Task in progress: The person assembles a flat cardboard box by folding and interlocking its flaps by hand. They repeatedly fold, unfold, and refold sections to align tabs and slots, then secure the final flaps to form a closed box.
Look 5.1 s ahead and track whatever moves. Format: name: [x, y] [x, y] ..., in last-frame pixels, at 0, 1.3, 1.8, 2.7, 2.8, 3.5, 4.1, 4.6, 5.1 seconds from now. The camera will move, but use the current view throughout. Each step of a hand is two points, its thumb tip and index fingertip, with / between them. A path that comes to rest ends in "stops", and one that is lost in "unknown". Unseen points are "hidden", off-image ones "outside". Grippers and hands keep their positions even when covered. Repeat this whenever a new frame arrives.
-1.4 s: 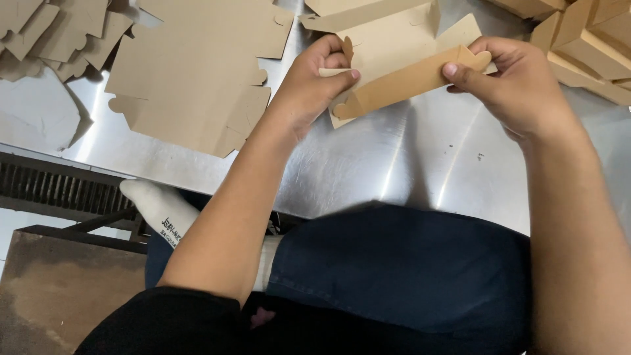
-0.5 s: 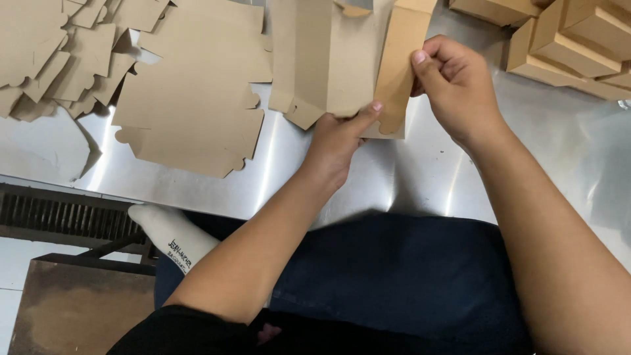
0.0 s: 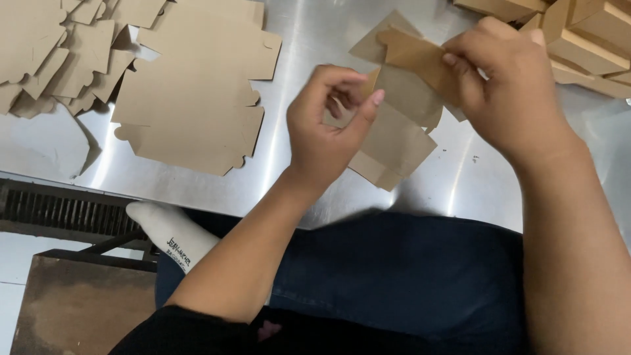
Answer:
brown cardboard box blank: [406, 104] [361, 129] [359, 133] [360, 139] [359, 131] [365, 133] [357, 122] [363, 127] [362, 129]
left hand: [378, 95]/[363, 85] [338, 65]/[338, 71] [339, 68]/[339, 74] [353, 81]/[354, 70] [336, 73]/[310, 41] [346, 68]/[361, 66] [319, 62]/[305, 75] [333, 69]/[330, 68] [316, 55]/[316, 70]
right hand: [458, 60]/[447, 65] [423, 77]/[426, 93] [419, 79]/[441, 103] [393, 92]/[394, 99] [397, 84]/[395, 91] [404, 77]/[401, 84] [429, 60]/[435, 61] [427, 60]/[436, 64] [449, 35]/[434, 56]

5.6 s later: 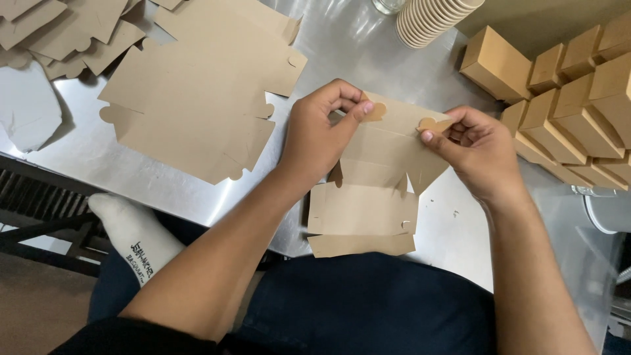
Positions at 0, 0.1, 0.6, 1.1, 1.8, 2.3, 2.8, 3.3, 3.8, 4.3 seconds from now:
brown cardboard box blank: [375, 174] [375, 174] [371, 174] [369, 170] [372, 165] [376, 162] [382, 166] [370, 168] [365, 172] [367, 162]
left hand: [368, 104]/[365, 115] [376, 111]/[367, 117] [356, 112]/[366, 108] [349, 108]/[356, 92] [349, 103]/[352, 79] [366, 106]/[358, 106] [349, 92]/[352, 109] [358, 113]/[361, 117] [366, 121]/[352, 76] [363, 113]/[367, 109]
right hand: [424, 135]/[437, 129] [423, 132]/[447, 135] [435, 117]/[429, 130] [431, 119]/[432, 114] [433, 128]/[429, 124] [441, 121]/[432, 111] [429, 123]/[437, 118] [436, 142]/[420, 129] [418, 139]/[420, 145] [425, 145]/[427, 138]

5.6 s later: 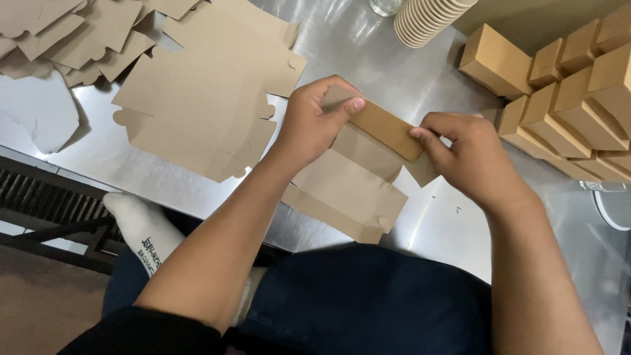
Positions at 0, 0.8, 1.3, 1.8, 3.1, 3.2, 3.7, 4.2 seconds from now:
brown cardboard box blank: [360, 163] [365, 175] [364, 165] [371, 162] [379, 153] [377, 152] [378, 157] [387, 163]
left hand: [360, 99]/[359, 104] [383, 125]/[382, 128] [367, 99]/[365, 102] [350, 91]/[360, 96] [357, 94]/[325, 118] [354, 90]/[323, 115] [358, 98]/[352, 129] [362, 99]/[356, 132]
right hand: [415, 130]/[434, 154] [399, 135]/[401, 150] [416, 131]/[420, 147] [436, 125]/[434, 135] [512, 87]/[445, 101] [478, 97]/[442, 111] [416, 135]/[418, 146] [425, 123]/[419, 142]

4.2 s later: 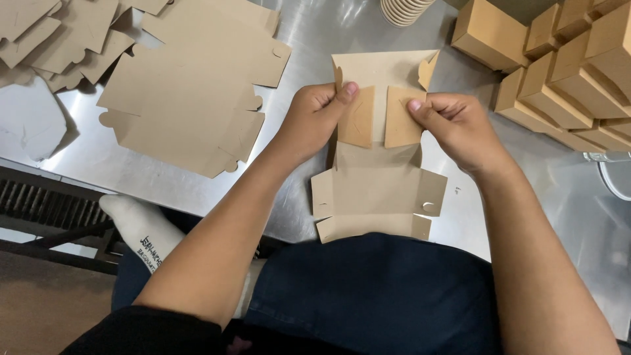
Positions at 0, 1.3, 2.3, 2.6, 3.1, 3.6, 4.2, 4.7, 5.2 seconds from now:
brown cardboard box blank: [380, 148] [387, 130] [378, 136] [379, 114] [373, 89] [375, 102] [357, 103] [346, 105] [346, 102]
left hand: [349, 83]/[345, 118] [363, 114]/[372, 108] [342, 83]/[340, 62] [369, 98]/[373, 76] [379, 127]/[382, 133] [379, 124]/[379, 128] [387, 123]/[386, 131] [389, 124]/[386, 133] [382, 116]/[385, 117]
right hand: [416, 104]/[411, 124] [414, 102]/[420, 105] [433, 85]/[457, 116] [452, 86]/[446, 94] [431, 118]/[422, 104] [424, 121]/[419, 120] [400, 131]/[405, 139] [396, 133]/[405, 143] [410, 124]/[409, 116]

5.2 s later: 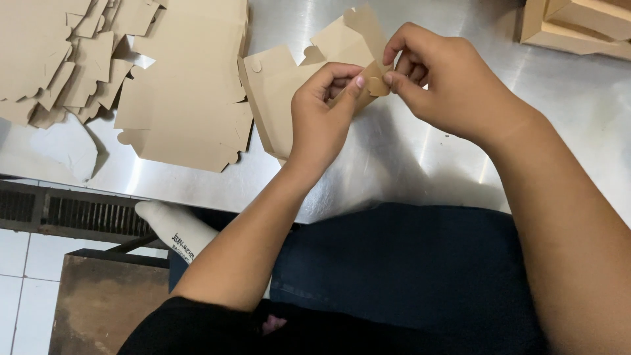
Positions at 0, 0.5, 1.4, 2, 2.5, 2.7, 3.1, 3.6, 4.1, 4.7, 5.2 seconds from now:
brown cardboard box blank: [320, 71] [318, 71] [313, 89] [337, 102] [361, 112] [357, 124] [356, 147] [360, 117] [357, 87] [336, 100] [310, 86]
left hand: [361, 78]/[366, 78] [364, 80]/[369, 81] [383, 110]/[365, 122] [398, 143]/[389, 157] [357, 69]/[379, 68] [356, 60]/[383, 80] [338, 56]/[384, 119] [348, 60]/[391, 119] [343, 65]/[362, 75] [338, 53]/[351, 65] [362, 84]/[358, 91]
right hand: [394, 79]/[389, 70] [396, 80]/[391, 82] [385, 100]/[380, 107] [404, 69]/[399, 46] [402, 62]/[394, 61] [402, 88]/[395, 89] [387, 102]/[386, 105] [416, 50]/[434, 45] [432, 28]/[453, 26] [390, 102]/[393, 101] [372, 97]/[378, 93]

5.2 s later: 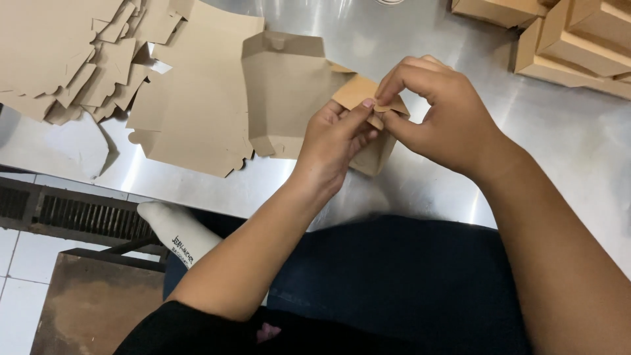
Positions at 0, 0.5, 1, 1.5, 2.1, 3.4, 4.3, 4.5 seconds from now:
brown cardboard box blank: [320, 99] [345, 88] [342, 85] [341, 91] [342, 88] [347, 87] [350, 79] [356, 76]
left hand: [369, 100]/[364, 106] [369, 95]/[375, 99] [369, 95]/[372, 87] [362, 88]/[360, 79] [362, 89]/[363, 77] [379, 101]/[377, 83] [388, 112]/[389, 105] [387, 113]/[383, 119]
right hand: [378, 112]/[384, 108] [389, 125]/[390, 98] [396, 111]/[399, 92] [385, 118]/[406, 103] [395, 101]/[405, 101] [391, 99]/[400, 101] [389, 104]/[362, 95] [383, 113]/[367, 57]

